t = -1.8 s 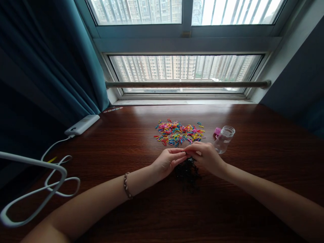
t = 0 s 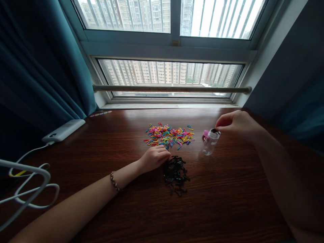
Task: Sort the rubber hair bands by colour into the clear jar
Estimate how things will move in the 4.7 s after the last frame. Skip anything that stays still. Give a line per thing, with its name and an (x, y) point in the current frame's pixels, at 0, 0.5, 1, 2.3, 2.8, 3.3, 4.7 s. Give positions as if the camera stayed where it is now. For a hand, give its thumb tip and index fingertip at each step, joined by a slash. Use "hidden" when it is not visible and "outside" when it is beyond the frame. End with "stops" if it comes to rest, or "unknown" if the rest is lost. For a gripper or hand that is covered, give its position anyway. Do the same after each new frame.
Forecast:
bunch of black hair bands: (215, 131) (208, 140) (207, 151) stops
bunch of black hair bands: hidden hidden hidden hidden (175, 170) (178, 155) (173, 156)
left hand: (171, 159)/(172, 160) (171, 159)/(172, 160) (171, 158)/(176, 153) (172, 159)/(174, 158) (168, 153)/(169, 154) (175, 160)/(176, 156) (172, 157)/(171, 155)
right hand: (215, 128)/(217, 129) (212, 132)/(212, 131) (205, 138)/(203, 139) (182, 168)/(177, 168) (181, 174)/(180, 177) (180, 157)/(178, 158) (177, 156)/(176, 154)

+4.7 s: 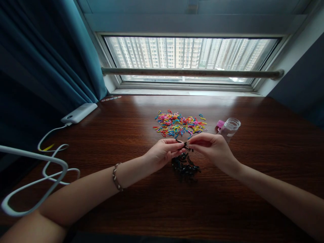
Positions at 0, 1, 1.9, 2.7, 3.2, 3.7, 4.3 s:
bunch of black hair bands: (186, 146) (184, 147) (185, 142) (242, 114) (244, 120) (239, 123) (243, 124)
left hand: (184, 146)/(183, 145) (186, 150)/(186, 145) (183, 142)/(182, 141) (242, 117)/(245, 114) (244, 120)/(249, 121) (238, 122)/(247, 125) (245, 123)/(252, 126)
right hand: (191, 146)/(189, 144) (187, 154)/(184, 148) (194, 143)/(188, 140) (182, 166)/(178, 163) (183, 164)/(179, 166) stops

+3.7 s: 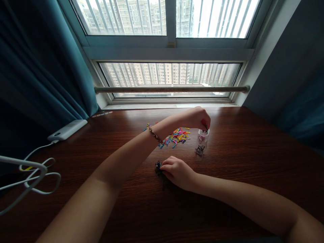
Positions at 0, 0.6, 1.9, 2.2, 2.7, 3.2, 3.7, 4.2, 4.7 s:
bunch of black hair bands: (206, 131) (207, 132) (198, 150) (198, 150) hidden hidden hidden hidden hidden
bunch of black hair bands: hidden hidden hidden (165, 165) (167, 155) (163, 153) (166, 155) (166, 159) (165, 156)
left hand: (204, 130)/(209, 132) (208, 130)/(212, 133) (205, 124)/(207, 126) (177, 135)/(178, 136) (165, 147)/(171, 157) (165, 152)/(167, 151) (166, 154)/(169, 153) (166, 155)/(171, 155) (165, 154)/(166, 152)
right hand: (164, 172)/(161, 174) (164, 172)/(161, 174) (165, 171)/(161, 174) (168, 165)/(165, 165) (168, 153)/(167, 153) (168, 151)/(165, 154) (168, 154)/(167, 159) (169, 156)/(167, 155) (168, 149)/(166, 149)

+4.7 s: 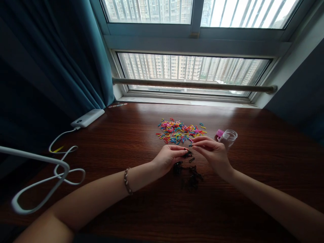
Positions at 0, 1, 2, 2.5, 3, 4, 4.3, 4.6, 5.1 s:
bunch of black hair bands: (188, 155) (184, 157) (186, 157) (189, 151) (237, 129) (230, 133) (231, 135) (229, 136) (221, 152)
left hand: (189, 152)/(188, 150) (188, 152)/(188, 153) (190, 153)/(188, 154) (186, 149)/(185, 147) (191, 155)/(190, 154) (190, 158)/(191, 155) stops
right hand: (194, 149)/(192, 148) (190, 158)/(187, 160) (190, 157)/(189, 160) (195, 152)/(194, 153) (243, 127)/(243, 126) (232, 132)/(231, 133) (231, 132)/(231, 133) (232, 131)/(230, 132) (228, 132)/(227, 130)

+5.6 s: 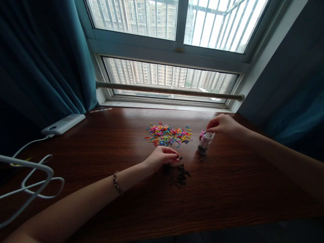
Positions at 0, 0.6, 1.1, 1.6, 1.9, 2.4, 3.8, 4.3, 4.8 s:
single black hair band: (200, 160) (200, 160) (200, 160) (197, 161) (184, 167) hidden hidden hidden hidden
bunch of black hair bands: hidden hidden hidden hidden hidden (168, 168) (180, 164) (181, 164) (180, 166)
left hand: (179, 156)/(178, 156) (178, 156)/(178, 156) (176, 156)/(177, 155) (176, 166)/(176, 166) (174, 166)/(176, 167) (165, 175)/(170, 165) (184, 164)/(185, 169) (183, 161)/(184, 161) (181, 161)/(181, 162)
right hand: (208, 130)/(208, 131) (212, 130)/(209, 131) (204, 150)/(203, 153) (201, 160)/(200, 162) (188, 169)/(186, 170) (179, 183)/(179, 172) (182, 163)/(182, 164) (183, 161)/(184, 163) (182, 163)/(182, 161)

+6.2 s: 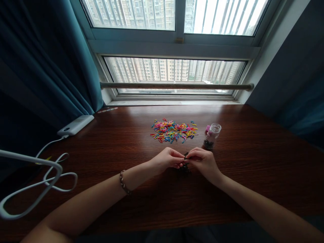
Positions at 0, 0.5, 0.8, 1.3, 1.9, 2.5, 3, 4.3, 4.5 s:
bunch of black hair bands: (185, 157) (185, 156) (185, 158) (184, 159) (184, 159) (186, 158) (186, 157) (220, 124) (220, 125)
left hand: (188, 161)/(188, 162) (184, 156)/(184, 156) (184, 157)/(185, 157) (185, 161)/(188, 160) (187, 163)/(189, 163) (187, 158)/(190, 160) (187, 159)/(186, 158) (218, 126)/(221, 124) (219, 126)/(221, 125)
right hand: (187, 160)/(186, 159) (191, 153)/(188, 151) (189, 156)/(193, 158) (186, 161)/(184, 160) (186, 163)/(184, 163) (190, 161)/(186, 161) (186, 160)/(187, 158) (182, 169)/(178, 164) (182, 168)/(178, 164)

